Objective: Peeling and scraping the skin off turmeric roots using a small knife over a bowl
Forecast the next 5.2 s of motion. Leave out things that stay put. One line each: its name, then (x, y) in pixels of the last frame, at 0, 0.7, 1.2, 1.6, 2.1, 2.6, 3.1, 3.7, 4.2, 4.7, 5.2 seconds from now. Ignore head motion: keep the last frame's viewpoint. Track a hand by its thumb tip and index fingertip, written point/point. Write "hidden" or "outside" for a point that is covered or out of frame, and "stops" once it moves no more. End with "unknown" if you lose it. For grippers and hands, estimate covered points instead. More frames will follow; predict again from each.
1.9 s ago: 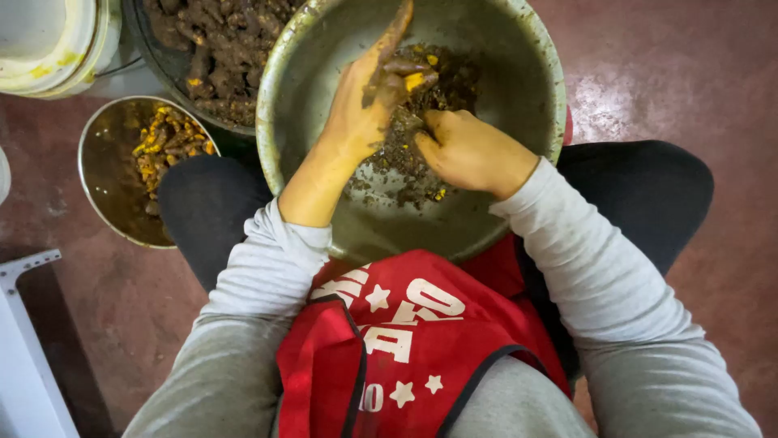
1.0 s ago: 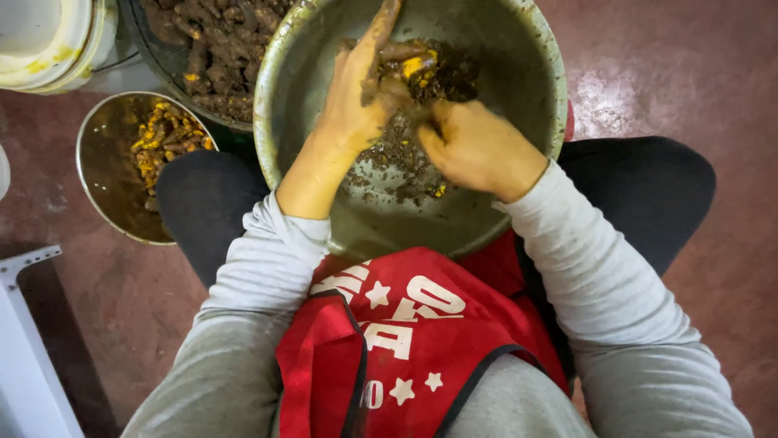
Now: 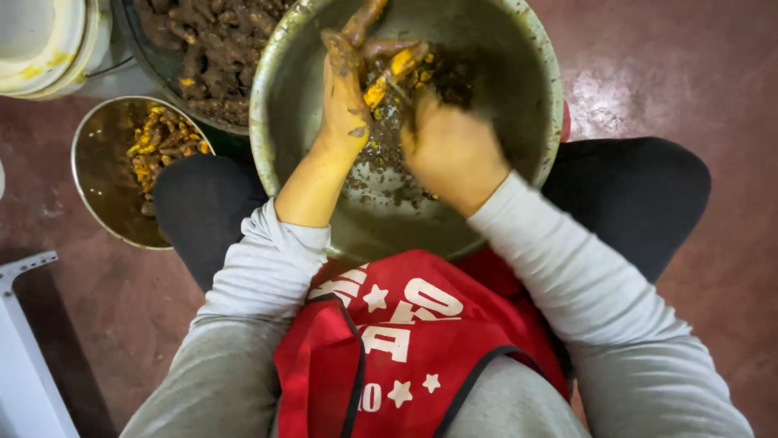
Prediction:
small knife: (402, 97) (416, 117) (408, 135) (413, 134) (401, 103) (408, 95) (409, 79) (406, 80) (402, 95) (401, 97) (422, 81)
turmeric root: (389, 75) (204, 87) hidden hidden hidden hidden hidden hidden hidden hidden hidden
turmeric root: hidden hidden hidden hidden (286, 90) (361, 80) (370, 88) (380, 92) (374, 89) (383, 96) (397, 77)
left hand: (328, 41)/outside (118, 76)/(130, 44) (140, 79)/(140, 86) (189, 60)/(178, 48) (278, 15)/(304, 27) (360, 50)/(383, 42) (297, 29)/(387, 53) (346, 46)/(391, 57) (351, 38)/(395, 56) (361, 38)/(418, 51) (396, 59)/(436, 63)
right hand: (404, 128)/(425, 110) (413, 143)/(440, 125) (407, 165)/(433, 140) (413, 164)/(442, 142) (396, 133)/(408, 109) (399, 115)/(416, 99) (406, 103)/(424, 91) (408, 109)/(423, 77) (402, 121)/(418, 114) (386, 110)/(381, 100) (401, 92)/(398, 107)

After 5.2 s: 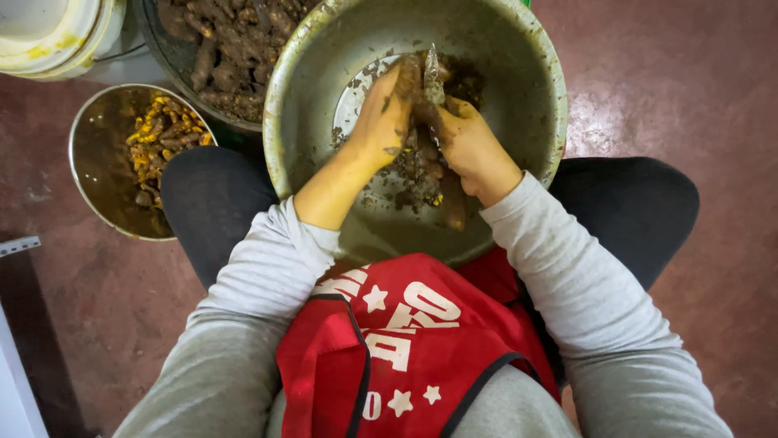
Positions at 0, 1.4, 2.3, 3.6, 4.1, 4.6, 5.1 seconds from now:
small knife: (434, 88) (401, 123) (427, 84) (426, 85) (438, 72) (421, 90) (420, 91)
turmeric root: (411, 83) (396, 91) (392, 91) (396, 92) (405, 83) (399, 93) (393, 91)
left hand: (413, 65)/(447, 72) (328, 45)/(408, 59) (324, 37)/(415, 61) (333, 41)/(415, 64) (360, 48)/(373, 59) (356, 54)/(415, 70) (359, 39)/(423, 72)
right hand: (413, 97)/(409, 112) (397, 137)/(415, 145) (426, 108)/(436, 110) (402, 102)/(392, 95) (438, 91)/(433, 108) (418, 119)/(430, 104) (404, 118)/(417, 134)

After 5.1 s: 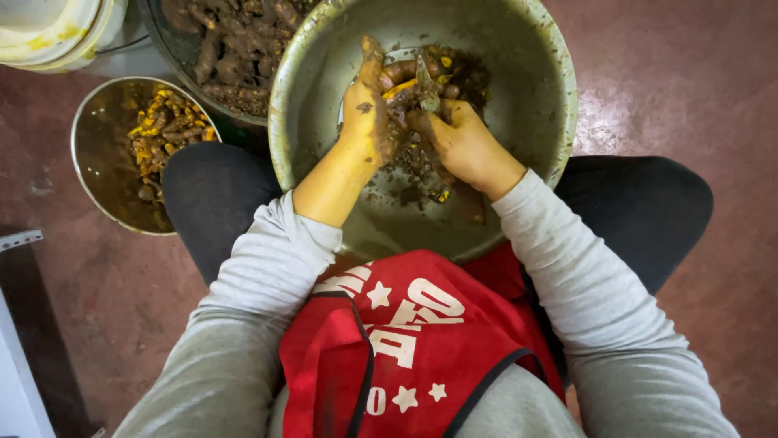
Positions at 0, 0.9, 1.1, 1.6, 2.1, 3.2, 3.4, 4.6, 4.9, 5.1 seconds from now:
small knife: (427, 90) (419, 108) (450, 66) (435, 93) (423, 98) (449, 77) (446, 87) (401, 126) (415, 111) (417, 111)
turmeric root: (400, 90) (410, 81) (408, 80) (413, 84) (401, 77) (419, 77) (413, 80) (398, 87) (399, 79) (404, 85)
left hand: (366, 37)/(431, 71) (367, 36)/(438, 60) (356, 30)/(434, 55) (364, 40)/(421, 59) (350, 35)/(423, 54) (416, 112)/(444, 44) (423, 104)/(428, 35) (342, 40)/(419, 57) (335, 27)/(427, 50) (336, 29)/(432, 54)
right hand: (411, 117)/(423, 134) (400, 126)/(416, 134) (445, 86)/(445, 79) (433, 107)/(446, 111) (416, 120)/(433, 127) (447, 92)/(457, 104) (440, 98)/(445, 111) (397, 146)/(417, 144) (417, 120)/(435, 124) (415, 128)/(431, 132)

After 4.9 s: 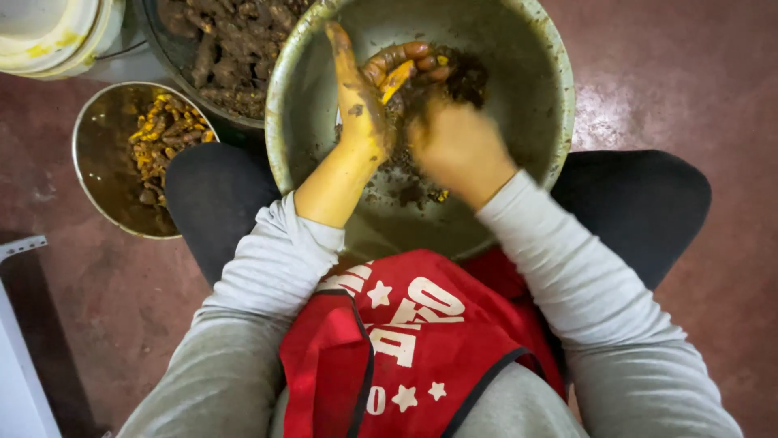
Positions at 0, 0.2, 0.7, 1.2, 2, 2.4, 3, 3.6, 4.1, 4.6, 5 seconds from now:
small knife: (413, 112) (415, 112) (400, 128) (410, 116) (434, 83) (450, 62) (422, 80) (426, 95) (427, 79) (400, 121) (396, 124)
left hand: (331, 30)/(423, 51) (332, 33)/(428, 55) (327, 33)/(419, 56) (339, 34)/(410, 57) (352, 24)/(427, 48) (394, 57)/(411, 43) (351, 30)/(419, 52) (383, 29)/(426, 47) (343, 36)/(436, 57) (339, 34)/(426, 61) (335, 33)/(419, 63)
right hand: (415, 121)/(433, 125) (413, 129)/(430, 133) (401, 148)/(418, 148) (406, 131)/(425, 138) (427, 108)/(438, 103) (450, 91)/(453, 90) (424, 105)/(439, 103) (400, 106)/(391, 96) (427, 99)/(434, 99) (401, 139)/(414, 139) (397, 146)/(410, 144)

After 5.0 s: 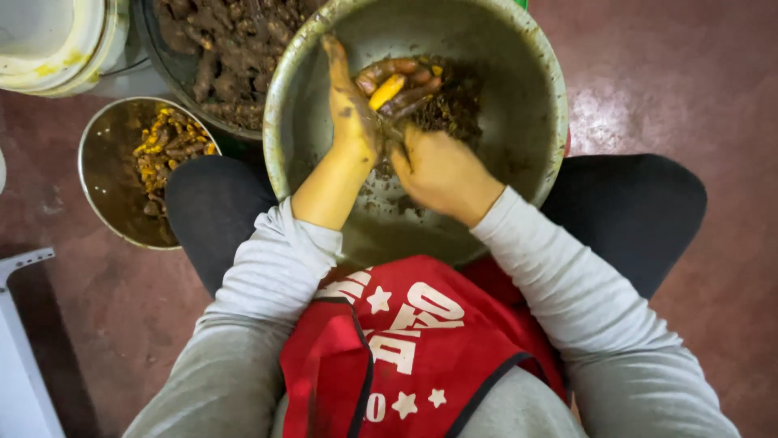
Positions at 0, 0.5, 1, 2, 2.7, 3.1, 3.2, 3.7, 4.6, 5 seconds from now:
small knife: (391, 129) (409, 108) (433, 74) (454, 45) (411, 96) (397, 107) (394, 106) (402, 101) (436, 71) (435, 81)
turmeric root: (387, 91) (384, 85) (399, 77) (389, 85) (378, 80) (396, 87) (398, 87) (396, 86) (393, 80) (394, 80)
left hand: (327, 42)/(412, 68) (337, 40)/(399, 59) (397, 107)/(417, 46) (379, 100)/(417, 49) (366, 57)/(403, 73) (392, 68)/(407, 64) (387, 69)/(392, 86) (383, 75)/(389, 95) (377, 48)/(415, 56) (397, 59)/(395, 35)
right hand: (392, 150)/(405, 148) (406, 123)/(428, 135) (436, 98)/(439, 97) (453, 71)/(455, 81) (414, 113)/(426, 50) (401, 123)/(410, 57) (399, 127)/(409, 58) (403, 121)/(405, 65) (440, 92)/(423, 87) (441, 95)/(441, 100)

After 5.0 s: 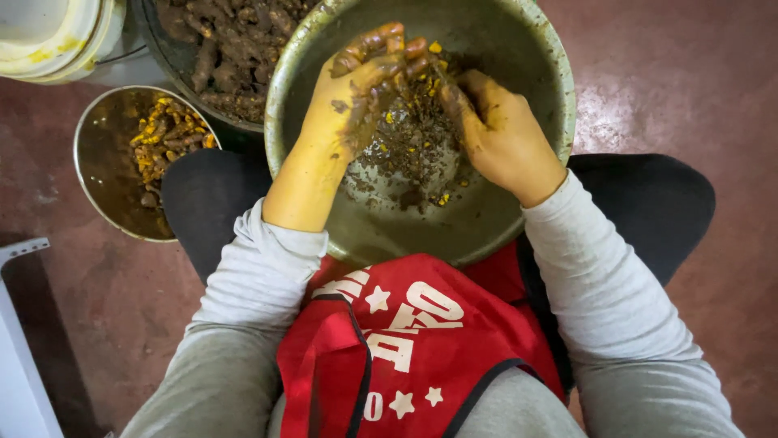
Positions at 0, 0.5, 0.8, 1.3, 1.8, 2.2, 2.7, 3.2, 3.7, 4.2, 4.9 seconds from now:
small knife: (442, 78) (438, 94) (424, 107) (421, 116) (417, 114) (407, 114) (413, 150) (409, 155) (401, 158) (401, 159) (428, 96)
turmeric root: (400, 75) (407, 86) (414, 87) (407, 93) (409, 90) (364, 76) hidden hidden hidden hidden hidden
turmeric root: hidden hidden hidden hidden hidden hidden hidden hidden hidden outside (398, 95)
left hand: (403, 55)/(401, 29) (419, 44)/(421, 58) (418, 57)/(422, 64) (427, 60)/(425, 63) (413, 47)/(382, 63) (361, 25)/(333, 39) (94, 122)/(69, 128) (255, 10)/outside (248, 16)/outside outside (408, 70)/(411, 48)
right hand: (448, 92)/(447, 98) (434, 109)/(459, 101) (415, 125)/(451, 113) (408, 134)/(448, 127) (406, 130)/(450, 124) (399, 134)/(429, 123) (408, 181)/(444, 156) (406, 179)/(438, 160) (399, 189)/(431, 164) (405, 191)/(427, 163) (404, 114)/(424, 93)

